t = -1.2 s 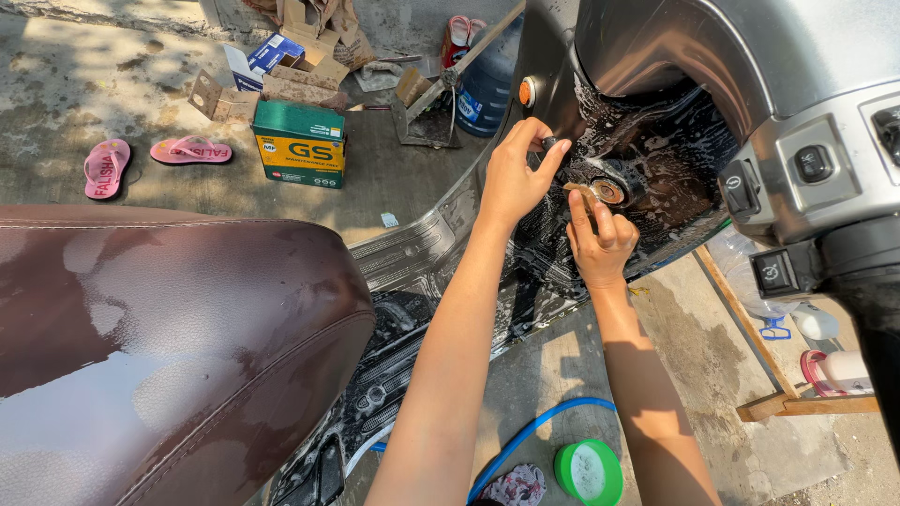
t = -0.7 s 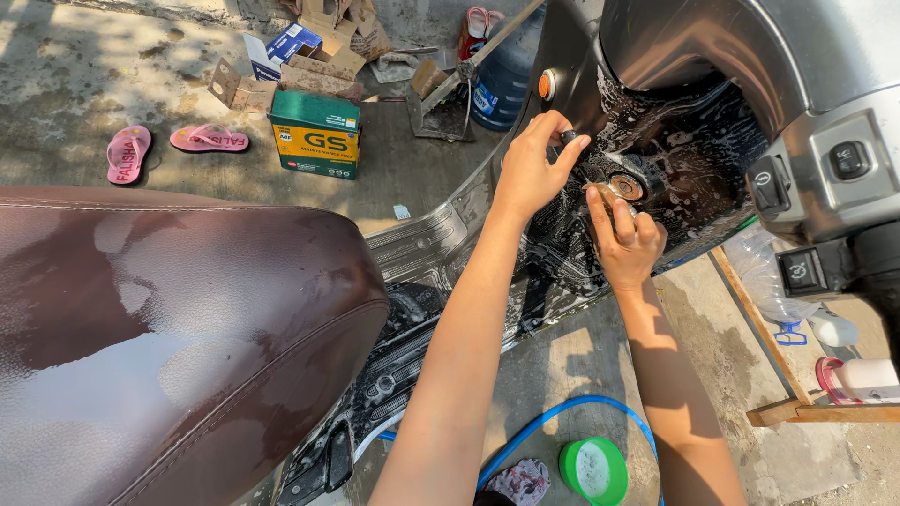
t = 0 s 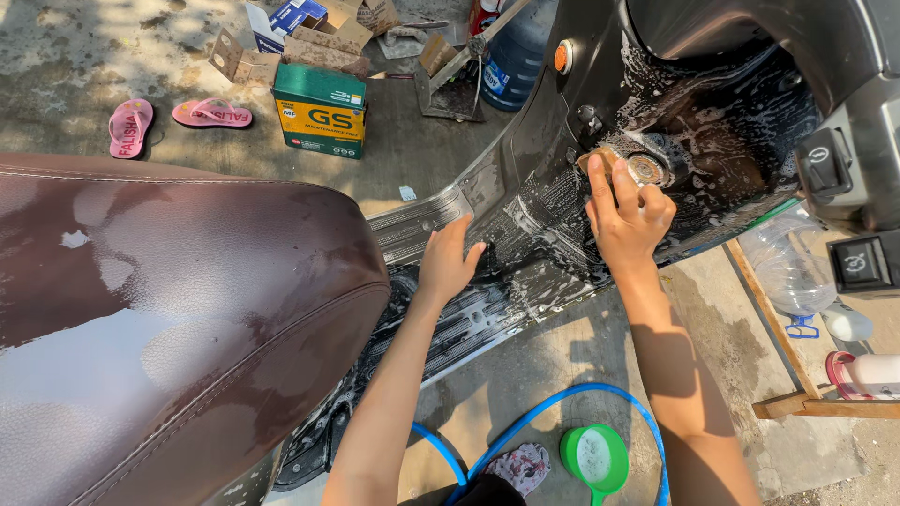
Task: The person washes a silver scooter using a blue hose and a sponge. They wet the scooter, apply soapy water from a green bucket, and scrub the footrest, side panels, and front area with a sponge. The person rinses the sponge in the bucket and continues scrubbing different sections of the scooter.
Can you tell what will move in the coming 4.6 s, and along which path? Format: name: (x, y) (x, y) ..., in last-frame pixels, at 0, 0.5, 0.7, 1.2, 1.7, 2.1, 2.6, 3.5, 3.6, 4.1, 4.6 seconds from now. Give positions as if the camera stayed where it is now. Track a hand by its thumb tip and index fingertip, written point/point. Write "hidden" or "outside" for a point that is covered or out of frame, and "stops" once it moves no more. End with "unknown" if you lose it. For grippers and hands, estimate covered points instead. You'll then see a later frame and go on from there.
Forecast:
small wooden scrub brush: (603, 159) (535, 171) (463, 228) (443, 232) (439, 240) (426, 243) (412, 281) (386, 354) (398, 363) (424, 369) (577, 388)
left hand: (482, 245)/(469, 214) (409, 362)/(392, 316) (408, 359)/(392, 317) (401, 361)/(387, 330) (401, 360)/(389, 339) (395, 370)/(381, 355) (381, 380)/(373, 364) (379, 373)/(366, 355) (383, 380)/(367, 363) (410, 384)/(390, 368) (420, 397)/(395, 373)
right hand: (595, 192)/(591, 166) (534, 187)/(528, 167) (463, 242)/(459, 222) (435, 247)/(441, 227) (430, 257)/(438, 235) (424, 260)/(425, 235) (369, 354)/(364, 340) (391, 372)/(384, 347) (404, 376)/(396, 354) (426, 387)/(423, 364) (582, 389)/(587, 370)

